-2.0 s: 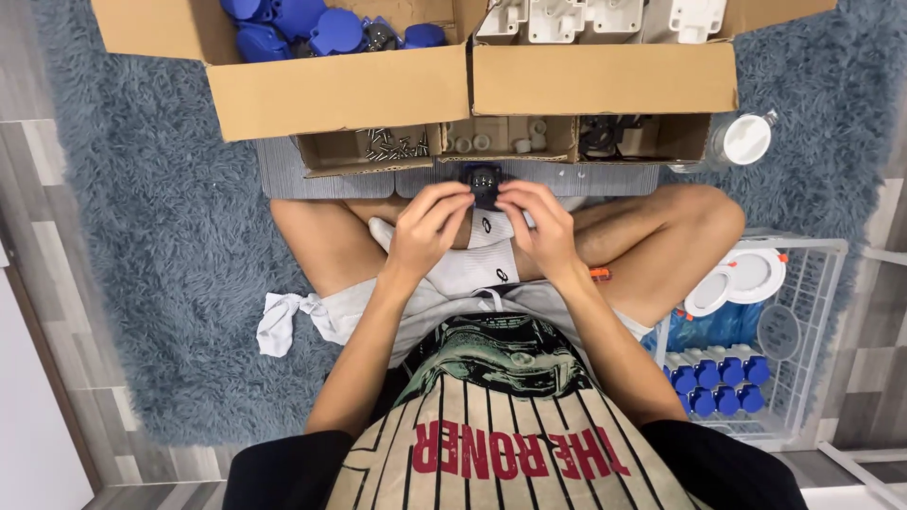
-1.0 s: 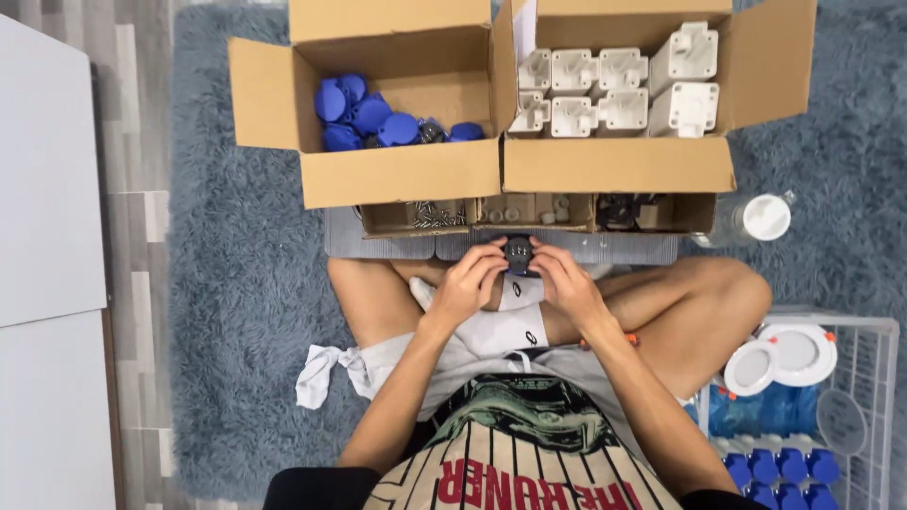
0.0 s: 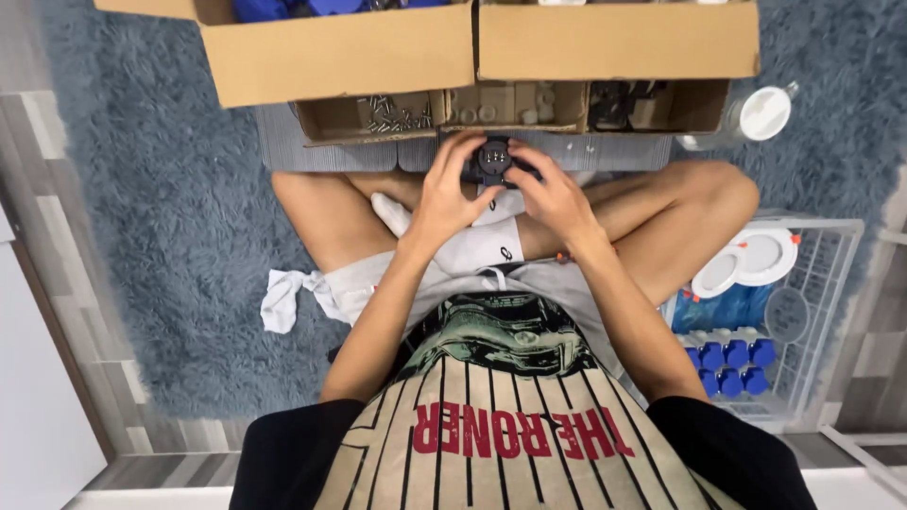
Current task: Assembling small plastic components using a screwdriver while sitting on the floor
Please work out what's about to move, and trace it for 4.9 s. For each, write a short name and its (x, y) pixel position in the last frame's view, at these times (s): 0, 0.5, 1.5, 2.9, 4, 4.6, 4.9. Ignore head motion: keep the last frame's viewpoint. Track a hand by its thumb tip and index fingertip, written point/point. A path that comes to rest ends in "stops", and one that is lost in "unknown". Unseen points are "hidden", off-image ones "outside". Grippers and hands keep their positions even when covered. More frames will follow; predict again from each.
blue socket cover with black insert: (493, 160) (491, 164) (454, 179) (499, 214) (471, 217) (461, 215) (450, 216)
white plastic socket housing: hidden hidden outside (535, 211) (480, 196) (472, 192) (472, 200)
left hand: (501, 186)/(484, 137) (502, 186)/(479, 138) (469, 216)/(444, 155) (504, 241)/(509, 200) (496, 223)/(489, 171) (489, 239)/(476, 163) (460, 211)/(474, 174)
right hand: (518, 172)/(508, 169) (510, 178)/(507, 174) outside (504, 230)/(510, 180) (500, 248)/(503, 178) (480, 99)/(493, 76) (463, 92)/(485, 79)

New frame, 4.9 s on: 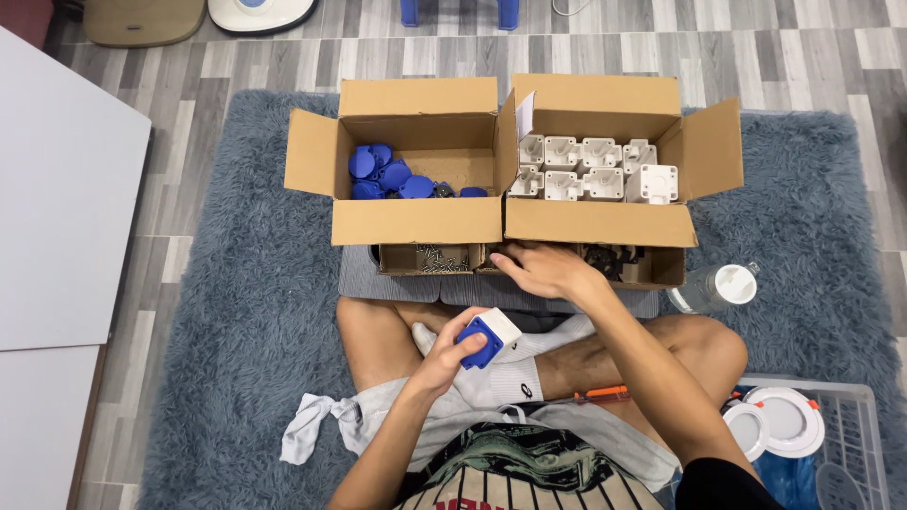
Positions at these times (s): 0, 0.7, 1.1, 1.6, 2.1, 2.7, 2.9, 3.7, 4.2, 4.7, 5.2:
blue socket cover with black insert: (478, 343) (469, 334) (462, 329) (457, 323) (461, 326) (466, 329) (471, 331) (503, 355) (503, 361) (478, 317) (493, 311)
white plastic socket housing: (496, 330) (485, 317) (478, 314) (477, 313) (481, 315) (482, 314) (482, 315) (501, 331) (503, 337) (489, 307) (501, 308)
orange-handled screwdriver: (598, 394) (598, 394) (598, 394) (598, 394) (598, 394) (598, 394) (598, 394) (598, 394) (598, 394) (598, 394) (577, 382)
small white gland nut: hidden hidden (530, 266) (516, 313) (505, 319) (503, 322) (506, 325) hidden hidden (505, 311) (516, 303)
left hand: (486, 337)/(498, 314) (480, 325)/(480, 296) (468, 319)/(469, 287) (450, 308)/(460, 296) (465, 314)/(471, 292) (477, 320)/(475, 297) (487, 327)/(482, 297) (531, 361)/(509, 310) (530, 373)/(513, 321) (508, 343)/(484, 293) (510, 328)/(492, 293)
right hand: (494, 256)/(509, 254) (494, 258)/(506, 266) (527, 273)/(524, 267) (519, 326)/(517, 313) (508, 335)/(504, 322) (509, 329)/(503, 320) (510, 331)/(505, 323) (523, 313)/(510, 337) (526, 314)/(512, 354) (557, 394)/(565, 383) (599, 408)/(593, 390)

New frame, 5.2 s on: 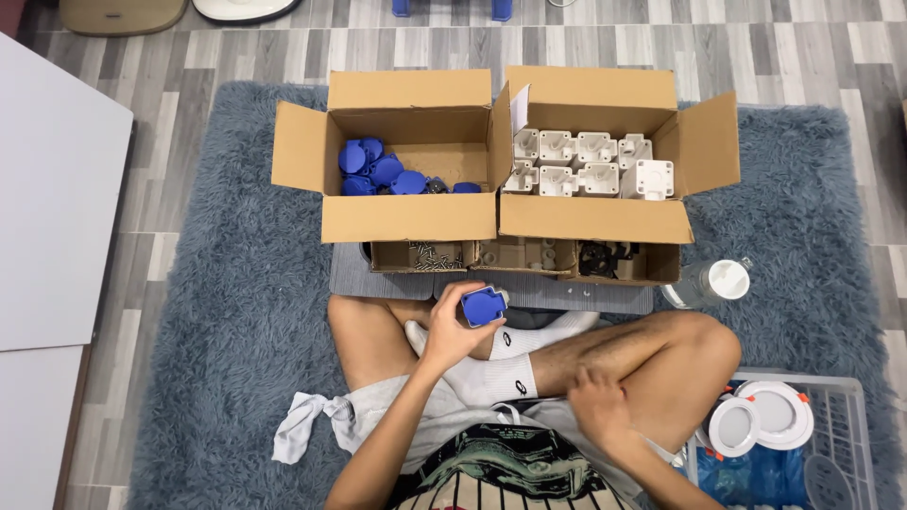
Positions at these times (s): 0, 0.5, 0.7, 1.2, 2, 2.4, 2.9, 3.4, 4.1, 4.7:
blue socket cover with black insert: (482, 306) (484, 303) (484, 302) (491, 291) (493, 293) (493, 293) (493, 293) (493, 293) (489, 301) (497, 294)
orange-handled screwdriver: (576, 387) (546, 385) (471, 336) (420, 257) (488, 258) (526, 268) (540, 273) (553, 274) (599, 259) (550, 252)
small metal screw: hidden hidden hidden hidden (442, 256) (439, 263) (443, 262) (445, 269) (501, 294) (506, 283)
left hand: (499, 323)/(481, 287) (503, 319)/(480, 283) (504, 316)/(482, 281) (498, 309)/(480, 278) (464, 285)/(446, 263) (443, 265)/(441, 249) (439, 264)/(441, 261) (441, 273)/(438, 267) (491, 322)/(484, 290) (514, 314)/(500, 289)
right hand: (587, 398)/(582, 381) (575, 397)/(567, 385) (588, 366)/(593, 350) (501, 285)/(511, 268) (550, 266)/(574, 250) (583, 262)/(607, 243) (600, 263)/(624, 244) (622, 261)/(645, 242) (637, 257)/(692, 213) (565, 251)/(590, 199)

